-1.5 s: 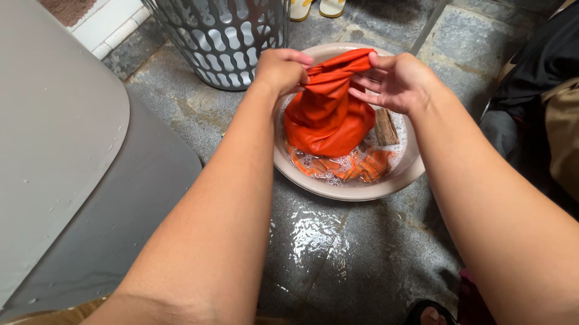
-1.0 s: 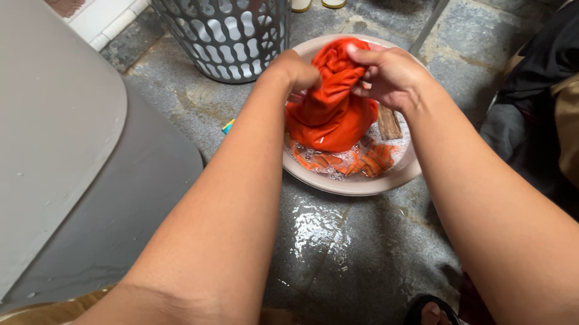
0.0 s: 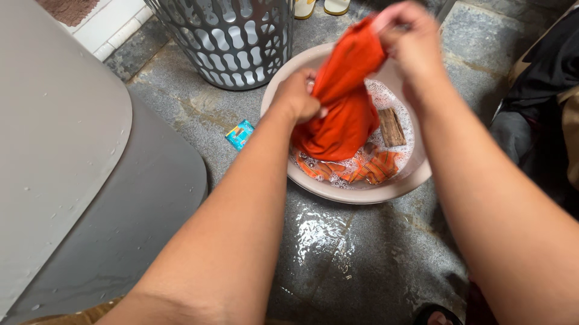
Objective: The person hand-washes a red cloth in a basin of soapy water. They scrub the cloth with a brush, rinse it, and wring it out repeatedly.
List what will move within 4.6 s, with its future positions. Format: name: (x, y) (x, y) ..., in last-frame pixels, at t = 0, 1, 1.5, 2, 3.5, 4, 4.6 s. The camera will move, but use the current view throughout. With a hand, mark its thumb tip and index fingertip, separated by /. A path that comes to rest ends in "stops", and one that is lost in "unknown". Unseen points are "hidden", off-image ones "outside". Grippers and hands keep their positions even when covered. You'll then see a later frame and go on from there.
left hand: (327, 113)/(319, 77) (299, 49)/(304, 55) (289, 52)/(297, 53) (335, 65)/(321, 41) (338, 61)/(326, 52) (321, 68)/(313, 86) (336, 66)/(325, 62)
right hand: (381, 34)/(382, 24) (366, 38)/(367, 33) (339, 71)/(344, 60) (380, 14)/(378, 19) (399, 11)/(385, 4) (400, 36)/(381, 37) (392, 34)/(379, 36)

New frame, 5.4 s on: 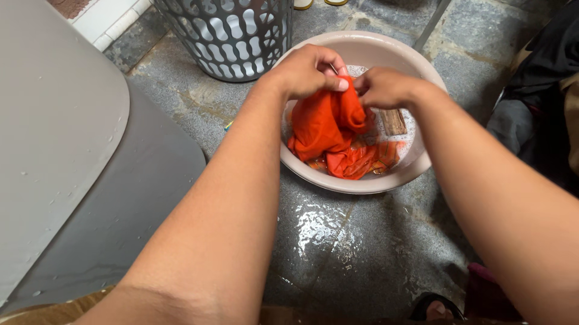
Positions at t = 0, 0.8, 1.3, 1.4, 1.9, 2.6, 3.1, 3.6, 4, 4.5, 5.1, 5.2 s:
red cloth: (330, 125) (342, 127) (340, 130) (339, 130) (343, 81) (342, 131) (346, 115) (345, 111) (347, 128) (344, 130) (344, 135) (338, 120)
left hand: (344, 88)/(342, 80) (320, 109)/(314, 102) (315, 125)/(309, 120) (319, 121)/(305, 114) (318, 6)/(321, 17) (331, 102)/(325, 100) (338, 86)/(330, 86) (309, 86)/(311, 81) (328, 96)/(330, 77) (331, 115)/(329, 88) (333, 99)/(322, 94) (327, 77)/(315, 89)
right hand: (360, 103)/(352, 99) (352, 115)/(343, 88) (347, 132)/(351, 122) (347, 129)/(354, 118) (401, 7)/(392, 13) (354, 109)/(350, 103) (348, 56)/(344, 59) (372, 65)/(372, 64) (346, 88)/(330, 91) (350, 121)/(354, 117) (346, 111)/(349, 107) (349, 55)/(349, 55)

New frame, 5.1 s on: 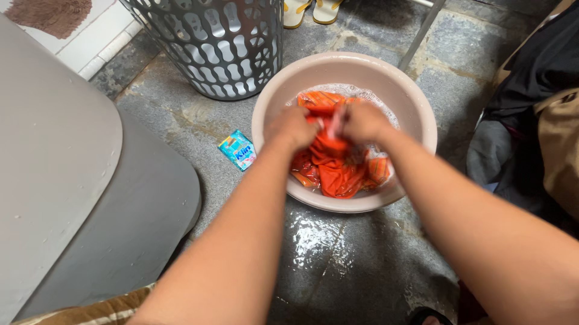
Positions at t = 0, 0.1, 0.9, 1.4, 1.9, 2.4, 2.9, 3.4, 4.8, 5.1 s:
red cloth: (332, 155) (326, 142) (324, 131) (325, 124) (309, 117) (318, 119) (322, 106) (325, 113) (335, 110) (337, 58)
left hand: (319, 121)/(309, 115) (313, 100)/(302, 111) (294, 162)/(284, 142) (285, 104)/(257, 93) (281, 152)/(280, 150) (311, 103)/(307, 94) (316, 54)/(302, 25) (303, 68)/(306, 35) (248, 61)/(262, 65) outside
right hand: (332, 131)/(335, 127) (333, 80)/(333, 80) (339, 173)/(348, 163) (380, 89)/(377, 98) (363, 74)/(362, 74) (342, 109)/(339, 103) (331, 88)/(344, 73) (349, 100)/(363, 82) (377, 78)/(365, 78) (413, 7)/outside

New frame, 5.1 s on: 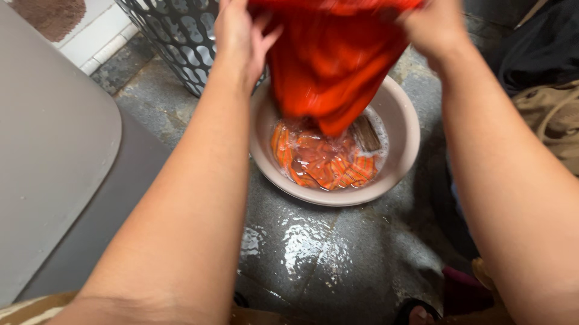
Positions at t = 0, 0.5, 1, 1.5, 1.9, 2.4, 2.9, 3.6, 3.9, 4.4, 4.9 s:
red cloth: (330, 59) (305, 103) (298, 126) stops
blue detergent sachet: (225, 141) (225, 141) (225, 141) (225, 141) (242, 136) (226, 132) (305, 103) (310, 165) (314, 178) (331, 181) (254, 142)
left hand: outside (286, 97)/(297, 109) (259, 137)/(240, 128) (240, 164)/(227, 169) (248, 164)/(216, 169) (231, 153)/(220, 159) (290, 121)/(285, 118) (299, 176)/(296, 174) (305, 178)/(304, 178) (277, 142)/(254, 142) (247, 127)/(244, 116)
right hand: (401, 16)/(400, 9) (307, 146)/(301, 128) (312, 172)/(309, 170) (300, 139)/(297, 134) (304, 143)/(302, 139) (306, 140)/(305, 135) (295, 130)/(296, 117) (310, 159)/(305, 160) (310, 161)/(306, 167) (324, 166)/(339, 170) (280, 122)/(276, 123)

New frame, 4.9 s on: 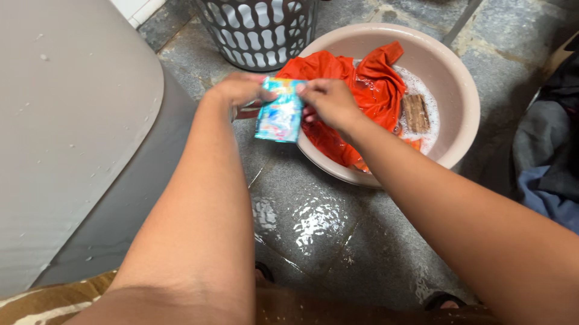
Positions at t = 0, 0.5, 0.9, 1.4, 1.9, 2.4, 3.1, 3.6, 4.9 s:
red cloth: (348, 95) (348, 95) (338, 102) (336, 100) (330, 98) (321, 91) (322, 88) (333, 86) (338, 93)
blue detergent sachet: (280, 110) (260, 146) stops
wooden scrub brush: (414, 114) (405, 110) (406, 63) (362, 113) (348, 127) (331, 131) (320, 107) (294, 99) (302, 111)
left hand: (272, 95)/(269, 83) (260, 104)/(247, 106) (314, 129)/(300, 110) (314, 138)/(310, 130) (299, 124)/(287, 122) (283, 115)/(280, 85) (285, 124)/(280, 89) (282, 115)/(277, 88) (287, 115)/(269, 79)
right hand: (308, 91)/(304, 92) (395, 134)/(419, 107) (389, 83)/(416, 61) (357, 129)/(367, 101) (336, 141)/(349, 111) (325, 139)/(326, 123) (319, 123)/(322, 102) (303, 116)/(299, 88) (309, 129)/(308, 99)

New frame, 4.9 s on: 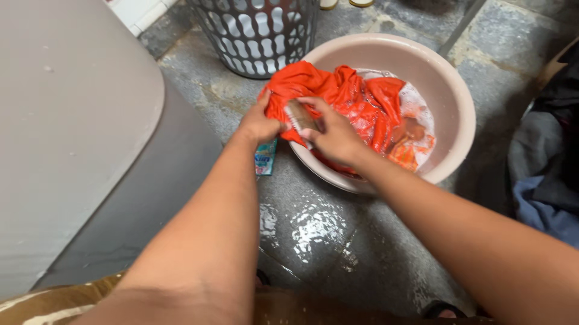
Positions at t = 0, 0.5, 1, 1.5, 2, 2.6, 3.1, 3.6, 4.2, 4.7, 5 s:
red cloth: (337, 101) (317, 100) (324, 96) (315, 113) (312, 109) (329, 109) (327, 116) (318, 120) (326, 122) (327, 113) (336, 121)
wooden scrub brush: (301, 118) (319, 114) (280, 93) (375, 117) (360, 132) (387, 108) (353, 136) (355, 128) (382, 114) (391, 101) (399, 84)
left hand: (287, 122)/(268, 86) (263, 120)/(258, 96) (265, 100)/(270, 101) (257, 99)/(256, 93) (246, 97)/(244, 83) (331, 141)/(326, 125) (289, 114)/(273, 106) (285, 119)/(277, 118) (284, 109)/(276, 106) (323, 147)/(318, 135) (355, 107)/(352, 105)
right hand: (309, 136)/(307, 106) (312, 125)/(316, 98) (286, 112)/(287, 86) (368, 125)/(375, 109) (359, 145)/(358, 124) (393, 110)/(390, 120) (347, 146)/(346, 125) (349, 137)/(345, 117) (387, 109)/(395, 114) (381, 121)/(400, 105) (392, 104)/(401, 87)

